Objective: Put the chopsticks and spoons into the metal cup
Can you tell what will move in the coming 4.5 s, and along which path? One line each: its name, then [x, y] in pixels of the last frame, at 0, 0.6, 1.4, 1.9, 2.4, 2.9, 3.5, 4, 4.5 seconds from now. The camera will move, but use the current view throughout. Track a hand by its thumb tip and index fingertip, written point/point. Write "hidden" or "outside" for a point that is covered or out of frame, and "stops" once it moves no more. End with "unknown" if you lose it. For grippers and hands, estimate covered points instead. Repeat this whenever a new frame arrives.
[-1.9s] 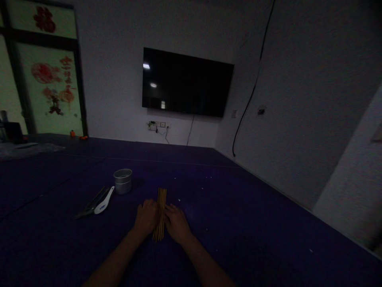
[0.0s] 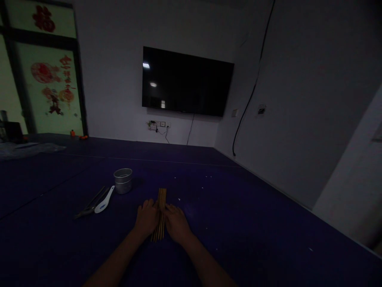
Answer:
left hand: [158, 210]/[159, 206] [158, 208]/[158, 203] [159, 208]/[159, 204] [159, 208]/[159, 204] [157, 208]/[158, 204] [158, 207]/[158, 203] [157, 208]/[157, 204] [157, 206]/[157, 204] [155, 199]/[155, 204]
right hand: [166, 218]/[159, 209] [165, 216]/[160, 207] [165, 217]/[159, 209] [164, 218]/[159, 208] [163, 218]/[158, 208] [163, 217]/[159, 208] [164, 217]/[158, 208] [165, 215]/[159, 207] [168, 207]/[170, 219]

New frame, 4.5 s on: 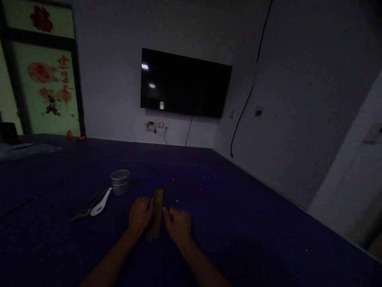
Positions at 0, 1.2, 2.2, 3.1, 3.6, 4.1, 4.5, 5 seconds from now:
white soup spoon: [102, 204] [102, 204] [105, 199] [155, 210] [160, 210] [164, 209] stops
left hand: [152, 200]/[152, 206] [143, 202]/[140, 216] [108, 200]/[105, 200] [149, 216]/[157, 210] [148, 207]/[152, 201] [148, 207]/[149, 209] [149, 207]/[149, 212] [150, 209]/[150, 212]
right hand: [165, 208]/[167, 221] [156, 219]/[160, 229] [171, 206]/[174, 217] [161, 220]/[158, 207] [161, 218]/[156, 211] unknown

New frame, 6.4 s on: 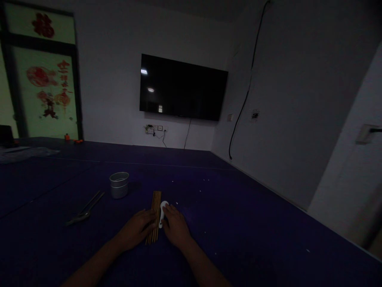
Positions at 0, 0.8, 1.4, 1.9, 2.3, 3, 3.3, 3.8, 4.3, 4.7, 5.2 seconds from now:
long metal spoon: [85, 208] [85, 208] [86, 207] [86, 204] [105, 187] [149, 213] [149, 212] [170, 208] [171, 214] stops
left hand: [155, 226]/[161, 217] [133, 201]/[130, 204] [85, 206]/[76, 215] [85, 203]/[76, 213] [102, 191]/[103, 191] [140, 213]/[151, 209] [139, 211]/[148, 206] [142, 212]/[150, 208] [147, 214]/[153, 212] [161, 234]/[167, 229] [162, 235]/[169, 229]
right hand: [164, 221]/[161, 208] [164, 219]/[160, 208] [163, 219]/[157, 211] [162, 219]/[156, 213] [163, 215]/[159, 205] [155, 228]/[149, 220] [156, 223]/[151, 221] [170, 214]/[165, 221] [170, 218]/[169, 230] [170, 218]/[168, 228] [171, 216]/[172, 221]

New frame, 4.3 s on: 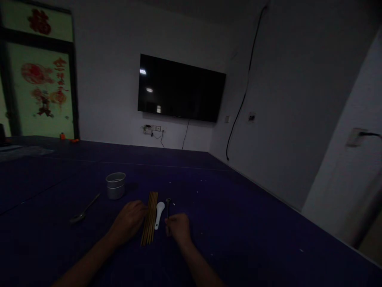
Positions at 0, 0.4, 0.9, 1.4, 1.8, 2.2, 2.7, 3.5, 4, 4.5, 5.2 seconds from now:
long metal spoon: [87, 208] [87, 208] [87, 208] [87, 208] [87, 208] [87, 208] [87, 208] [87, 205] [135, 196] [154, 212] [174, 213]
left hand: [144, 216]/[150, 213] [158, 236]/[164, 230] [158, 237]/[165, 231] [158, 236]/[167, 230] [157, 237]/[168, 225] [157, 238]/[167, 224] [156, 232]/[163, 224] [85, 207]/[85, 212] [129, 203]/[136, 197] [145, 215]/[152, 206] [147, 216]/[152, 210]
right hand: [167, 219]/[166, 231] [167, 219]/[165, 229] [169, 218]/[169, 222] [166, 220]/[167, 224] [165, 221]/[167, 224] [165, 221]/[166, 224] [165, 220]/[166, 224] [164, 217]/[161, 222] [166, 212]/[163, 197] [165, 214]/[159, 213] [174, 212]/[167, 217]

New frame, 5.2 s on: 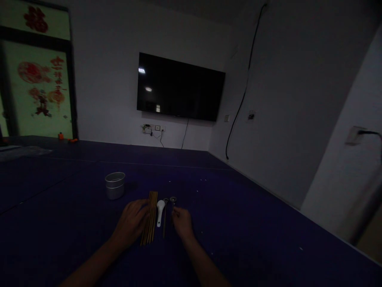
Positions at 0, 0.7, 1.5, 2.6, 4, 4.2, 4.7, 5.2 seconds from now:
metal cup: [115, 185] [115, 185] [115, 185] [153, 196] [189, 196] stops
left hand: [147, 215]/[152, 209] [147, 217]/[153, 211] [135, 204]/[137, 197] [149, 210]/[153, 206] [151, 208]/[145, 221] [151, 208]/[145, 221] [150, 213]/[145, 221] [149, 214]/[146, 220]
right hand: [174, 212]/[168, 216] [175, 216]/[168, 218] [170, 213]/[165, 211] [161, 215]/[172, 191] [184, 202]/[198, 191] [183, 202]/[199, 191] [182, 205]/[180, 193] [167, 216]/[158, 210]

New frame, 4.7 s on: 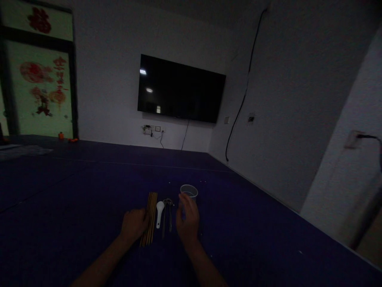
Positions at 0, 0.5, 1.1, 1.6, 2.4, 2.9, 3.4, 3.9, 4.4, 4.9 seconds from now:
left hand: [149, 214]/[144, 222] [148, 215]/[144, 221] [148, 215]/[143, 221] [146, 215]/[142, 220] [145, 217]/[141, 222] [144, 218]/[142, 222] [142, 218]/[141, 222] [139, 217]/[139, 221] [147, 217]/[140, 222] [143, 217]/[138, 222]
right hand: [181, 207]/[179, 194] [166, 218]/[157, 212] stops

